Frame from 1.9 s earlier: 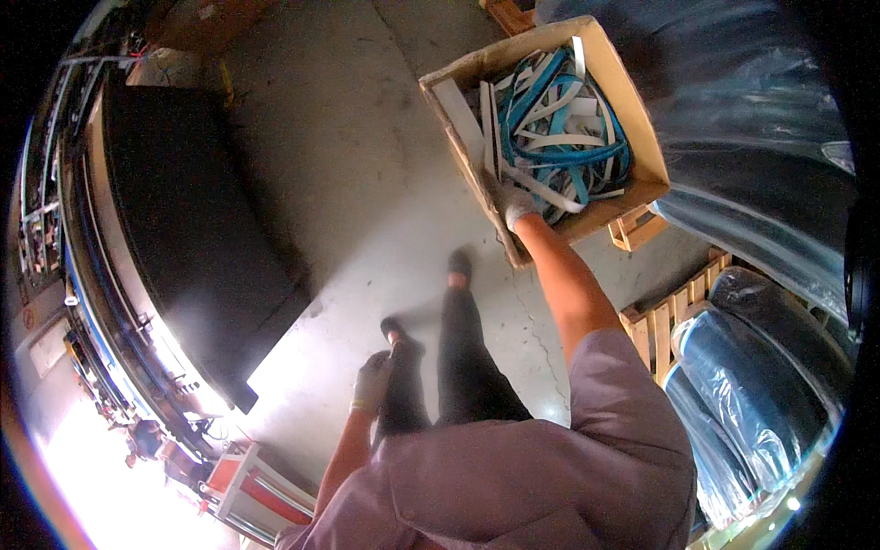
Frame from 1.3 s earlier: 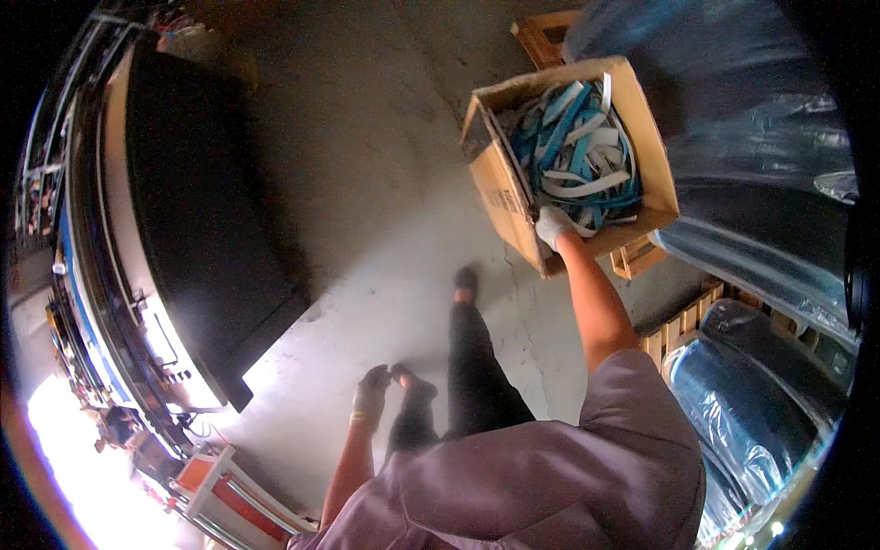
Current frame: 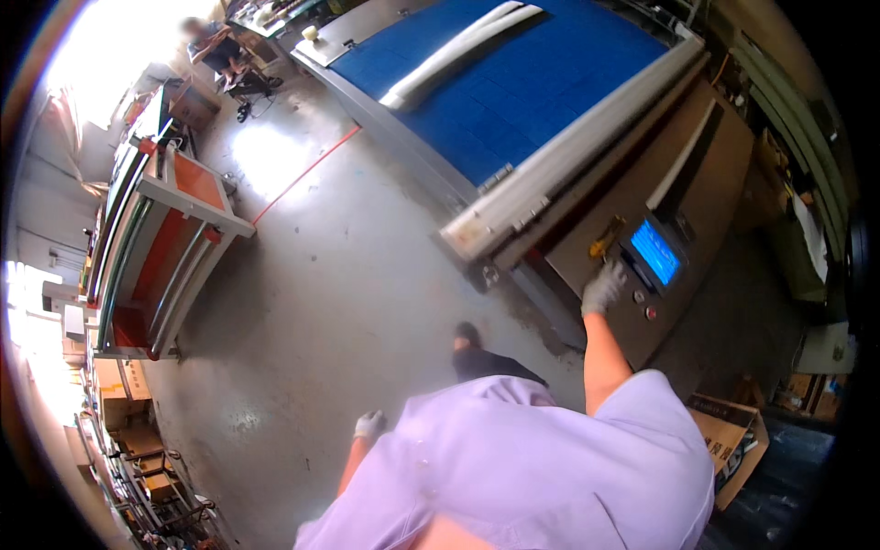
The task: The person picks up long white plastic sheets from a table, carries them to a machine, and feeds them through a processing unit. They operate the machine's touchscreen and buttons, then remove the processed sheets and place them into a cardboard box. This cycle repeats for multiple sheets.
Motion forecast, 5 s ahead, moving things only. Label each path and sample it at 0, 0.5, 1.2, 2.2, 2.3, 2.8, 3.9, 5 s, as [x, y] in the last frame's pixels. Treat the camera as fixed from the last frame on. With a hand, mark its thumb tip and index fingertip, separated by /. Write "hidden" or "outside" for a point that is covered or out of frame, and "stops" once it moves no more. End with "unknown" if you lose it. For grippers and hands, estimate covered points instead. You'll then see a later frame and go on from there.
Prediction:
long white sheet with black backing: [457, 58] [457, 58] [456, 49] [432, 51] [439, 56] outside [556, 215] [600, 184]
left hand: [378, 410]/[381, 413] [365, 199]/[361, 199] [409, 90]/[404, 85] [376, 57]/[375, 60] [369, 47]/[372, 50] [422, 87]/[439, 104] [384, 167]/[403, 161] [533, 249]/[530, 252]
right hand: [603, 276]/[611, 260] [611, 283]/[627, 273] [629, 228]/[643, 226] [466, 84]/[473, 68] [465, 79]/[475, 68] outside [693, 267]/[691, 258] [577, 227]/[581, 233]

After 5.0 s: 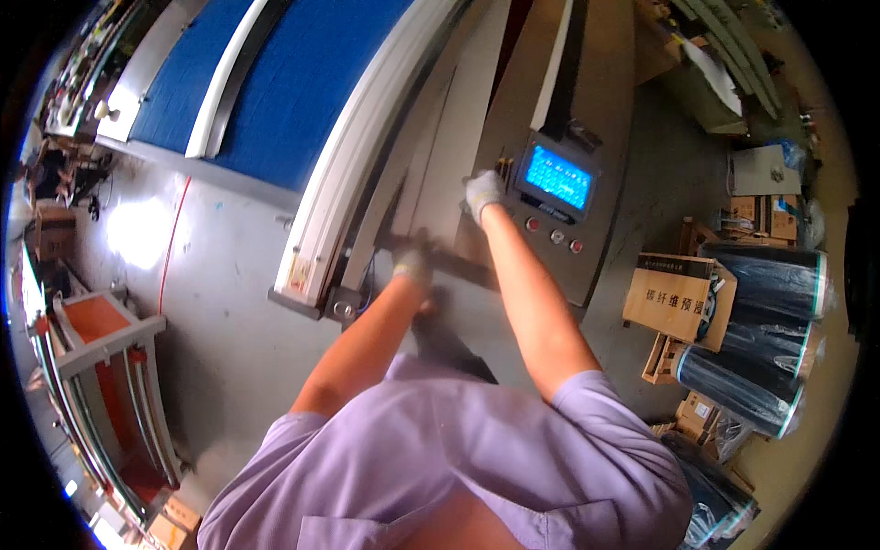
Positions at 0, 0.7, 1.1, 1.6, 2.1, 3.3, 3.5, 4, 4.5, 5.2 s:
long white sheet with black backing: [454, 124] [407, 150] [404, 158] [417, 118] [442, 92] [432, 96] [425, 98] [404, 137] [424, 110] [434, 105]
left hand: [412, 234]/[411, 237] [380, 231]/[382, 229] [380, 223]/[387, 231] [391, 235]/[362, 243] [390, 227]/[381, 232] [387, 231]/[374, 233] [386, 229]/[376, 233] [376, 227]/[365, 233] [385, 227]/[392, 237] [385, 246]/[374, 244]
right hand: [448, 180]/[456, 182] [409, 160]/[424, 166] [404, 169]/[424, 167] [400, 181]/[417, 177] [406, 172]/[426, 176] [409, 178]/[427, 136] [409, 180]/[421, 133] [401, 183]/[414, 134] [419, 138]/[436, 91] [426, 130]/[441, 83]

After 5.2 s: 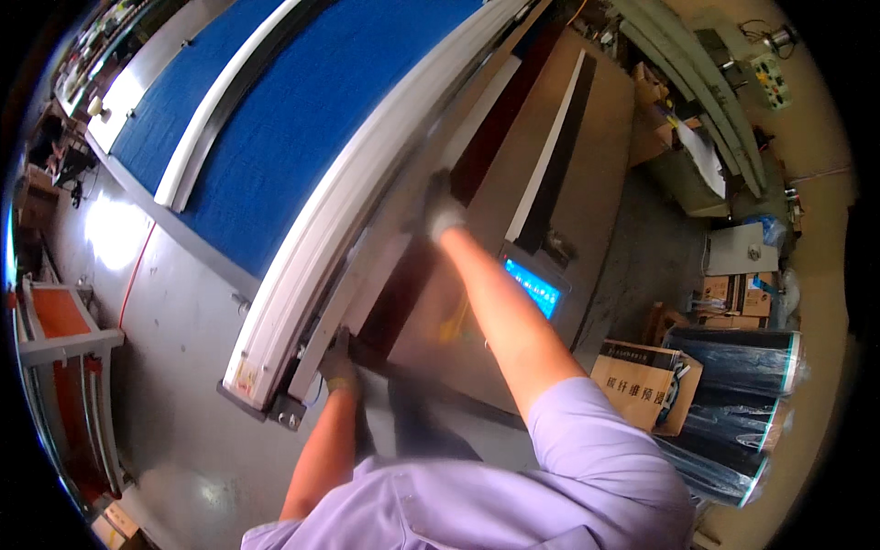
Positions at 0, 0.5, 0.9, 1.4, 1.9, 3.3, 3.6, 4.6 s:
long white sheet with black backing: [413, 199] [383, 249] [382, 253] [383, 243] [422, 181] [414, 197] [414, 181] [415, 189]
left hand: [343, 340]/[332, 336] [340, 329]/[328, 318] [345, 319]/[338, 319] [352, 324]/[338, 317] [344, 328]/[333, 326] [381, 347]/[374, 349] stops
right hand: [400, 224]/[424, 173] [410, 222]/[438, 183] [413, 231]/[435, 196] [401, 242]/[428, 188] [394, 251]/[425, 194] [457, 345]/[469, 328] [454, 336]/[464, 319] [463, 353]/[478, 334]

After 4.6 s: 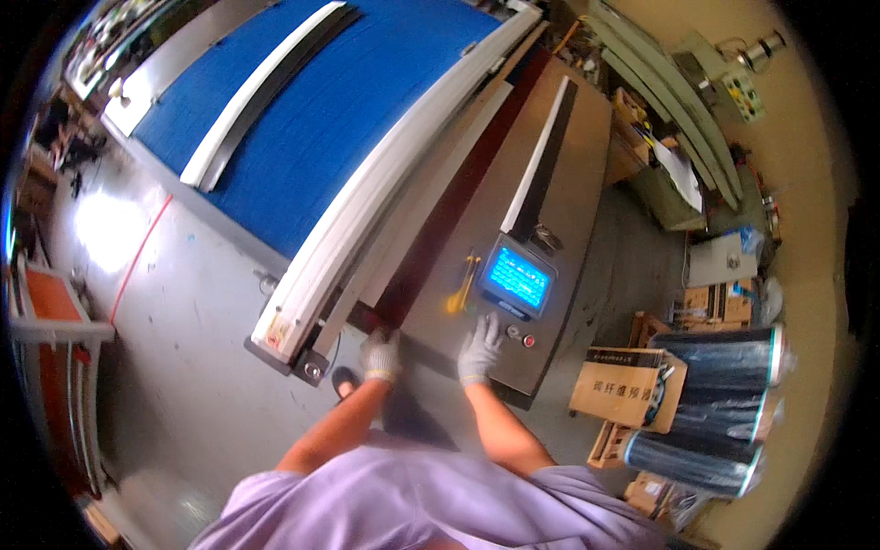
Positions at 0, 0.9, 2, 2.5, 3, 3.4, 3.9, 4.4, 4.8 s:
long white sheet with black backing: [433, 186] [421, 208] [432, 197] [444, 199] [678, 179] [667, 283] [566, 178] [567, 162] [555, 183]
narrow white offcut strips: hidden hidden hidden hidden hidden [426, 181] [426, 181] [426, 181] [391, 200]
left hand: [396, 330]/[388, 330] [403, 328]/[393, 332] [370, 294]/[353, 295] [391, 304]/[390, 313] [474, 328]/[447, 276] [431, 354]/[435, 336] [499, 301]/[500, 300] [526, 237]/[517, 236] [370, 300]/[357, 305]
right hand: [468, 333]/[483, 315] [475, 329]/[487, 311] [472, 332]/[483, 315] [470, 316]/[491, 297] [641, 202]/[645, 192] [814, 309]/[817, 280] [650, 208]/[641, 217] [553, 369]/[549, 371] [529, 357]/[522, 358]

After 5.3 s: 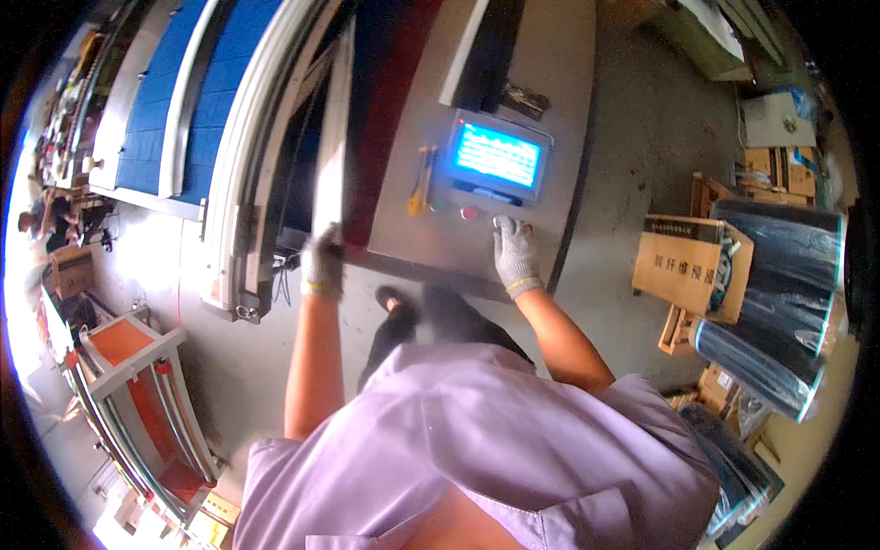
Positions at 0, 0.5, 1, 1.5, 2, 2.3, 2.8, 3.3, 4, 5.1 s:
narrow white offcut strips: [333, 137] [410, 265] [542, 320] [796, 269] [699, 273] [696, 276] [708, 277] hidden hidden hidden
left hand: [327, 229]/[333, 226] [449, 414]/[441, 401] [485, 418]/[478, 411] [603, 343]/[597, 327] [623, 373]/[613, 364] [641, 371]/[630, 363] [569, 421]/[555, 430] [469, 464]/[474, 465] [350, 433]/[345, 434] [177, 181]/[167, 186]
right hand: [497, 233]/[499, 219] [424, 239]/[419, 234] [610, 318]/[603, 325] [791, 292]/[788, 280] [689, 300]/[687, 299] [681, 292]/[681, 292] [687, 283]/[687, 284] [460, 270]/[461, 253] [423, 210]/[424, 191] [379, 214]/[390, 199]

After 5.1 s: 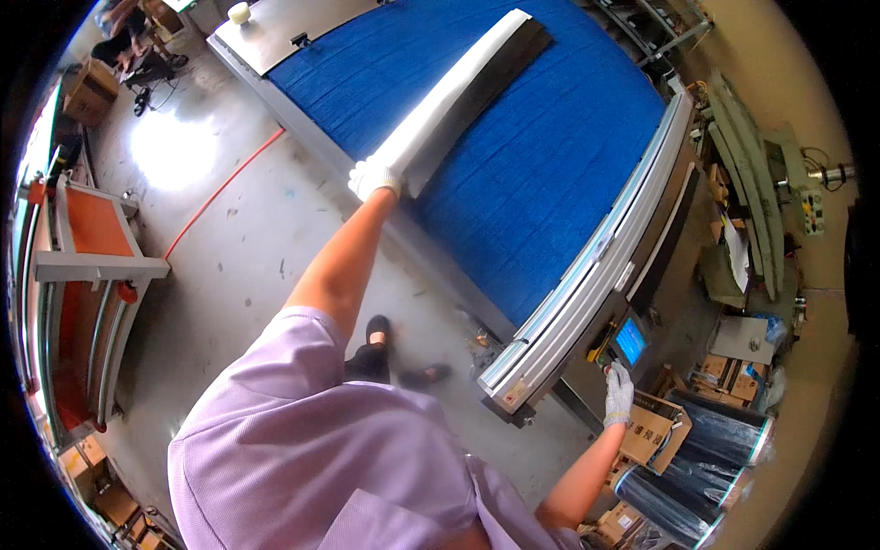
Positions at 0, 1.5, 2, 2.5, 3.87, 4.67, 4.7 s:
long white sheet with black backing: [454, 103] [713, 219] [625, 347] [613, 379] [618, 287] [567, 276] [574, 277]
left hand: [398, 179]/[374, 167] [445, 240]/[451, 233] [383, 220]/[405, 210] [414, 280]/[421, 274] [562, 363]/[561, 360] [525, 337]/[510, 332] [528, 337]/[512, 331]
right hand: [613, 371]/[614, 363] [706, 251]/[681, 237] [694, 435]/[692, 413] [674, 437]/[674, 424] [587, 300]/[584, 306] [550, 269]/[549, 268] [552, 269]/[551, 269]

